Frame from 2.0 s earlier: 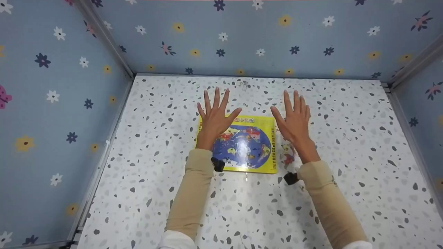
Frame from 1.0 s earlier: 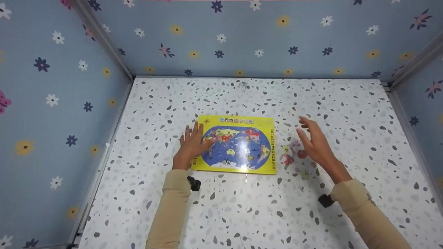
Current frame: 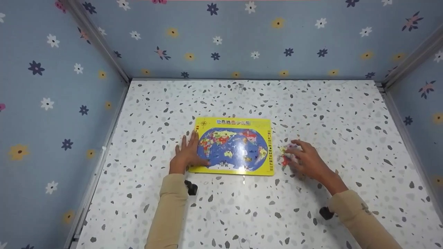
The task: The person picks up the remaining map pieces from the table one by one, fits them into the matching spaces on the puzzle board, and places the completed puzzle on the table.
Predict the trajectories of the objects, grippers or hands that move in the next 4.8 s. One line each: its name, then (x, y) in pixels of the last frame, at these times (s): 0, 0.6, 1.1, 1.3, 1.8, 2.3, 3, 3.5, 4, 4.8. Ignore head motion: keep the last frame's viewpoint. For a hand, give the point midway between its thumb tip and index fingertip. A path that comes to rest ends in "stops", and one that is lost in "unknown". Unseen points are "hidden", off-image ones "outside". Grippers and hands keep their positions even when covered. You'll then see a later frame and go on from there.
red map puzzle piece: (285, 161) (285, 161) (285, 161) (285, 161) (283, 163) (282, 162) (282, 162) (280, 162) (280, 161) (274, 152)
right hand: (281, 155) (280, 157) (280, 157) (280, 158) (280, 158) (280, 158) (279, 158) (279, 159) (279, 159) (271, 150)

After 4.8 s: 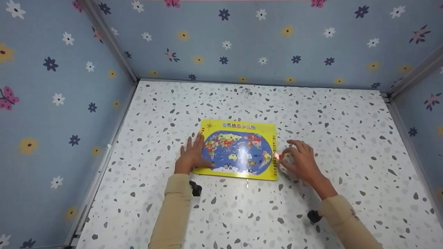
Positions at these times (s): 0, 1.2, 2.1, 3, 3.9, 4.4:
red map puzzle piece: (279, 157) (265, 149) (255, 146) (236, 143) (228, 143) (228, 142)
right hand: (276, 155) (263, 148) (251, 143) (234, 141) (227, 139) (226, 140)

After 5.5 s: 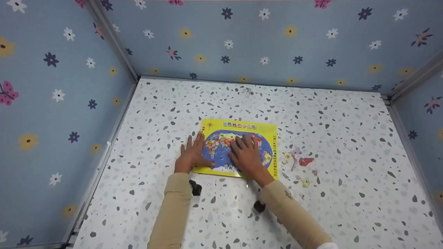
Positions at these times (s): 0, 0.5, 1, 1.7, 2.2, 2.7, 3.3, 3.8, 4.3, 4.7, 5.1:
right hand: (224, 143) (224, 143) (222, 144) (222, 143) (230, 141) (239, 141) (255, 143) (264, 149) (272, 154) (282, 157) (280, 160)

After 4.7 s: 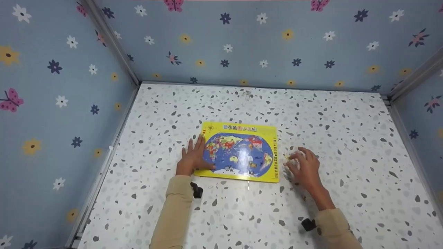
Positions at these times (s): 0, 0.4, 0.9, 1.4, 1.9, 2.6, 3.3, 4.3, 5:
small yellow map puzzle piece: (289, 158) (289, 158) (289, 159) (289, 158) (288, 158) (277, 154) (261, 145) (240, 139) (232, 142)
right hand: (283, 158) (281, 162) (281, 161) (280, 161) (281, 159) (271, 152) (254, 144) (234, 136) (227, 138)

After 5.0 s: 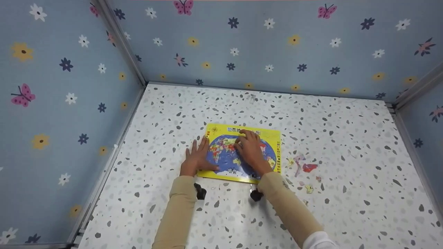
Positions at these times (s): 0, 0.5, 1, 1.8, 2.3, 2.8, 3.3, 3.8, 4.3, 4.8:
right hand: (231, 140) (229, 141) (229, 142) (229, 145) (228, 145) (231, 141) (240, 145) (249, 149) (258, 152) (271, 156)

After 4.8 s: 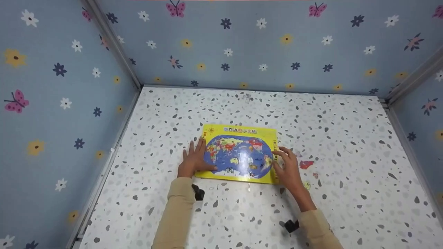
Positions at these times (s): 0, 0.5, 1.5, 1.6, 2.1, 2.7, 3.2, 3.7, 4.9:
pale yellow-green map puzzle piece: (307, 185) hidden hidden hidden (308, 184) (308, 183) (308, 183) (307, 183) (300, 161)
right hand: (268, 154) (280, 159) (299, 169) (301, 171) (296, 177) (295, 176) (295, 176) (295, 176) (289, 158)

